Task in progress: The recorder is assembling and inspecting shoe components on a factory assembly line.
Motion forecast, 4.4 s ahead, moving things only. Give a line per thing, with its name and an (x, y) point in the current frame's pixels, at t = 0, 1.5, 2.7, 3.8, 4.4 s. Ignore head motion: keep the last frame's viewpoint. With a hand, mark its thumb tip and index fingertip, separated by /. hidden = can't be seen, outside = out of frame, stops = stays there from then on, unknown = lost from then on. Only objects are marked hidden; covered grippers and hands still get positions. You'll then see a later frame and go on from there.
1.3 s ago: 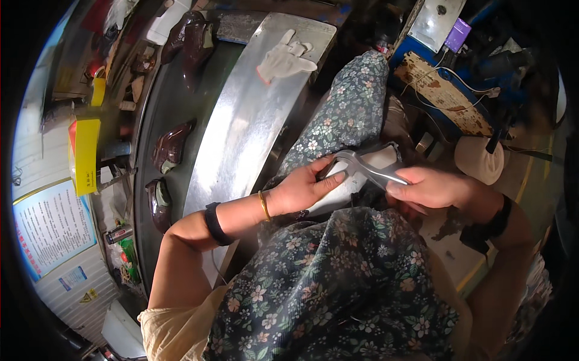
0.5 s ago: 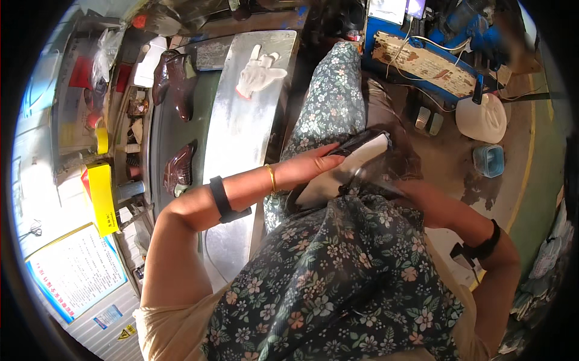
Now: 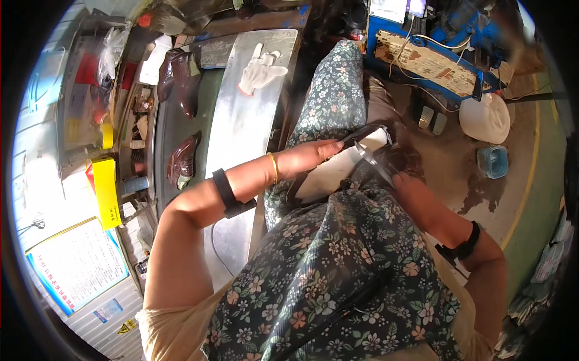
metal lasting pliers: (374, 162) (327, 157) hidden (259, 65) (259, 65)
brown leather shoe with white insole: (342, 166) (336, 162) (238, 139) stops
left hand: (342, 146)/(342, 145) (322, 192)/(326, 152) (321, 181)/(319, 138) (376, 152)/(379, 146) (305, 78)/(305, 59)
right hand: (388, 194)/(399, 190) (353, 164)/(365, 169) (309, 53)/(306, 45) unknown

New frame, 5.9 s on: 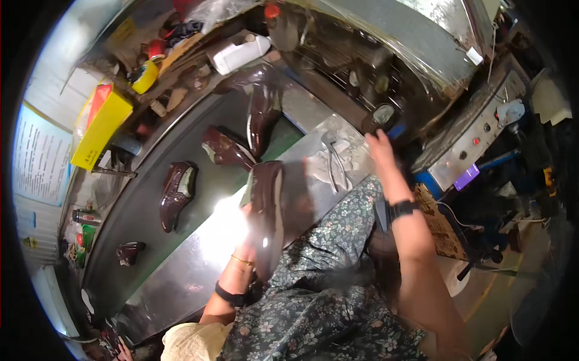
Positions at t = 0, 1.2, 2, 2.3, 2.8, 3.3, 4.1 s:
brown leather shoe with white insole: (266, 215) (533, 215) (536, 221) (537, 221) (537, 186) (535, 211) (535, 211)
brown leather shoe with white insole: (378, 120) (365, 111) stops
brown leather shoe with white insole: (262, 117) (262, 117) (262, 117) (262, 117) (262, 117) (242, 125) (354, 275)
left hand: (252, 203)/(269, 204) (401, 344)/(427, 317) unknown
right hand: (366, 133)/(371, 127) (530, 201)/(533, 195) (521, 197)/(530, 191) (517, 201)/(532, 191) (530, 179)/(537, 173) (426, 218)/(427, 207) (365, 279)/(366, 262)

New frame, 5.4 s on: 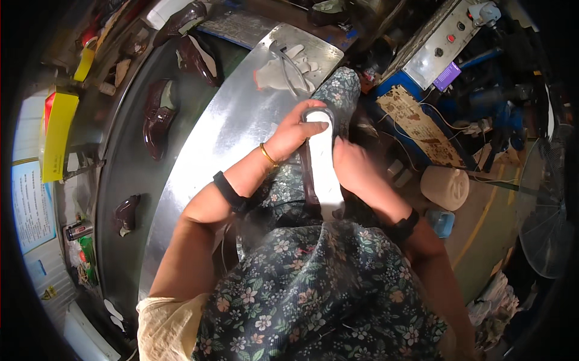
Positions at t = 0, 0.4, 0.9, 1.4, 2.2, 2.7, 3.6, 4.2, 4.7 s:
brown leather shoe with white insole: (546, 119) (546, 119) (546, 119) (546, 119) (546, 119) (541, 123) (326, 211) (292, 2) (292, 2)
brown leather shoe with white insole: (322, 164) (326, 164) (313, 175) (316, 172) (324, 171) (245, 130) (235, 134) (236, 134) (501, 103)
left hand: (326, 125)/(325, 107) (302, 108)/(318, 103) (302, 137)/(297, 141) (334, 101)/(313, 110) (309, 192)/(313, 188) (251, 188)/(242, 158) (319, 214)/(316, 169) (234, 119)/(228, 114) (310, 159)/(310, 131)
right hand: (336, 143)/(330, 148) (335, 146)/(335, 129) (325, 148)/(336, 128) (339, 97)/(334, 90) (344, 83)/(334, 77) (524, 118)/(538, 111) (365, 207)/(345, 181) (265, 50)/(271, 35) (488, 136)/(503, 106)

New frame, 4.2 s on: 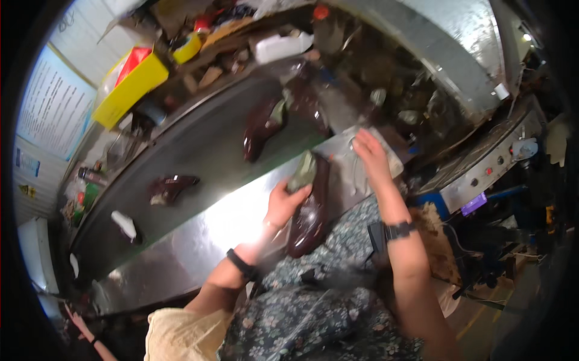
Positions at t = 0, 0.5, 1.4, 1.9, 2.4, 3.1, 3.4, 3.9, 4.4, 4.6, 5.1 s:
brown leather shoe with white insole: (308, 204) (505, 246) (538, 256) (541, 243) (539, 251) stops
brown leather shoe with white insole: (309, 108) (309, 108) (309, 108) (331, 106) (315, 115) (369, 267) (369, 267) (360, 255) (357, 259) (361, 256) (354, 252)
left hand: (308, 189)/(302, 180) (355, 248)/(364, 227) (354, 255)/(360, 244) (332, 139)/(322, 131) (316, 119)/(315, 126) (385, 208)/(390, 220) (383, 233)/(389, 212) (373, 218)/(376, 198) (366, 230)/(367, 213) (369, 226)/(370, 208) (353, 203)/(356, 207)
right hand: (356, 146)/(362, 132) (486, 265)/(506, 243) (525, 252)/(537, 241) (532, 237)/(541, 231) (528, 217)/(536, 209) (386, 236)/(390, 224) (386, 227)/(386, 217) (371, 250)/(372, 242) (368, 242)/(360, 247) (367, 244)/(373, 235) (361, 244)/(369, 234)

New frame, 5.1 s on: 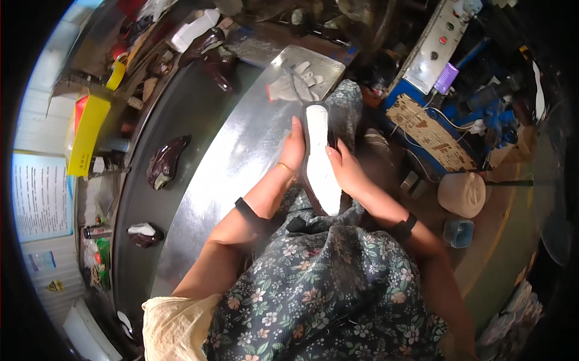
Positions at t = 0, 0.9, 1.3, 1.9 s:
left hand: (301, 116)/(310, 121) (321, 156)/(308, 160) (335, 115)/(316, 133) (312, 131)/(315, 143)
right hand: (327, 150)/(336, 140) (338, 151)/(350, 141) (344, 124)/(336, 132) (360, 128)/(345, 139)

